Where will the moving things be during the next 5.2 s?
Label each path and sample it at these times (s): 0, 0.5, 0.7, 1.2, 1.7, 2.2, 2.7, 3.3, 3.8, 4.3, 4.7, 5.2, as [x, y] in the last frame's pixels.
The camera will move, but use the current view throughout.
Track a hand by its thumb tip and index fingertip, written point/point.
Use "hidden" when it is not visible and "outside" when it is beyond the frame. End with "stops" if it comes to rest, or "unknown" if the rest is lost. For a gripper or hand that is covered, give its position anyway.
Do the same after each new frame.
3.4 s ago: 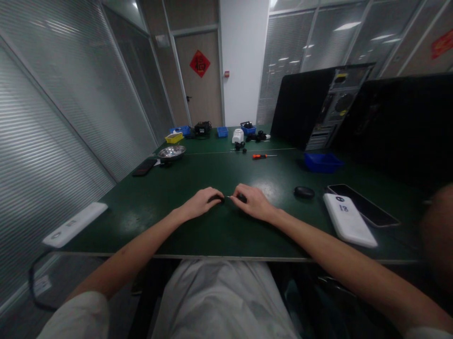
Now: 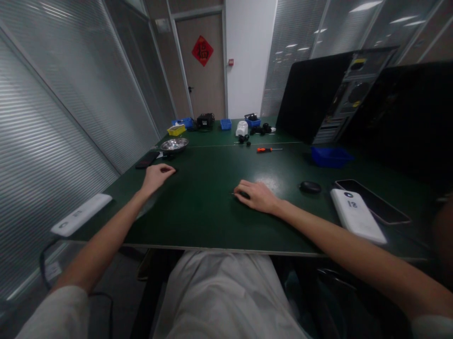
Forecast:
small black plastic part: [176, 170] [229, 198] [229, 197] [229, 198] [230, 198] [229, 197] [229, 196] [224, 196] [140, 176] [134, 176] stops
left hand: [174, 173]/[174, 172] [226, 199]/[227, 198] [227, 199]/[229, 196] [226, 199]/[229, 197] [228, 201]/[230, 199] [227, 196]/[228, 194] [226, 197]/[229, 194] [222, 199]/[227, 196] [141, 178]/[141, 174] [134, 177]/[135, 174] [135, 177]/[135, 176] [137, 177]/[137, 178]

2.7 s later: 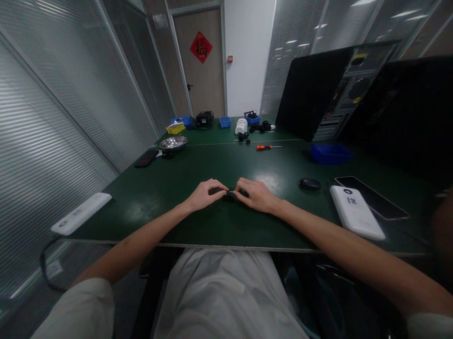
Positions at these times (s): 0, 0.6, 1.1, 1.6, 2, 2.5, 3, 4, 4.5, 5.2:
small black plastic part: [229, 193] [224, 193] [139, 175] [133, 175] [132, 175] [134, 175] [223, 192] [228, 192] [228, 194] [231, 196]
left hand: [226, 194]/[229, 192] [221, 197]/[227, 193] [140, 176]/[140, 172] [133, 176]/[134, 173] [134, 176]/[134, 175] [136, 176]/[136, 176] [221, 191]/[221, 192] [226, 194]/[228, 191] [226, 195]/[228, 192] [229, 198]/[231, 195]

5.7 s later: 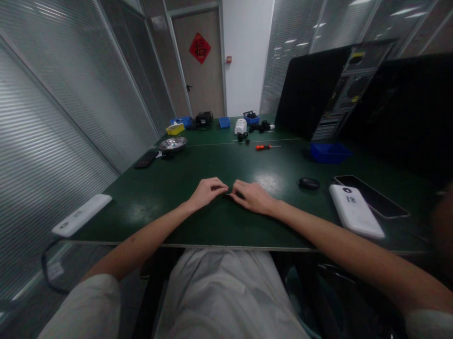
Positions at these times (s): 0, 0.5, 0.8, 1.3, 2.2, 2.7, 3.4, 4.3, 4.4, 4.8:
small black plastic part: [229, 191] [229, 193] [227, 194] [179, 175] [134, 177] [135, 176] [133, 176] [227, 195] stops
left hand: [227, 190]/[229, 191] [228, 197]/[232, 191] [226, 197]/[230, 194] [178, 177]/[181, 174] [135, 178]/[135, 176] [135, 179]/[136, 176] [137, 179]/[138, 178] [225, 196]/[225, 195] [225, 197]/[226, 192] [226, 198]/[229, 195]

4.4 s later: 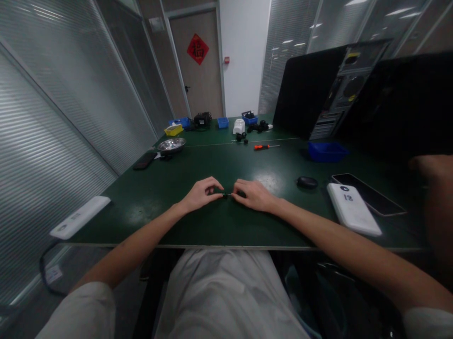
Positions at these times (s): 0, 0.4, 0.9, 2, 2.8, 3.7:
small black plastic part: [225, 196] [226, 195] [227, 197] [227, 192] [226, 196] [129, 180]
left hand: [223, 197]/[224, 193] [224, 198]/[226, 196] [225, 198]/[228, 196] [224, 192]/[227, 194] [224, 198]/[231, 195] [132, 182]/[130, 178]
right hand: [234, 197]/[235, 196] [233, 197]/[234, 196] [231, 198]/[233, 196] [230, 198]/[232, 197] [243, 185]/[232, 174] [240, 187]/[231, 183]

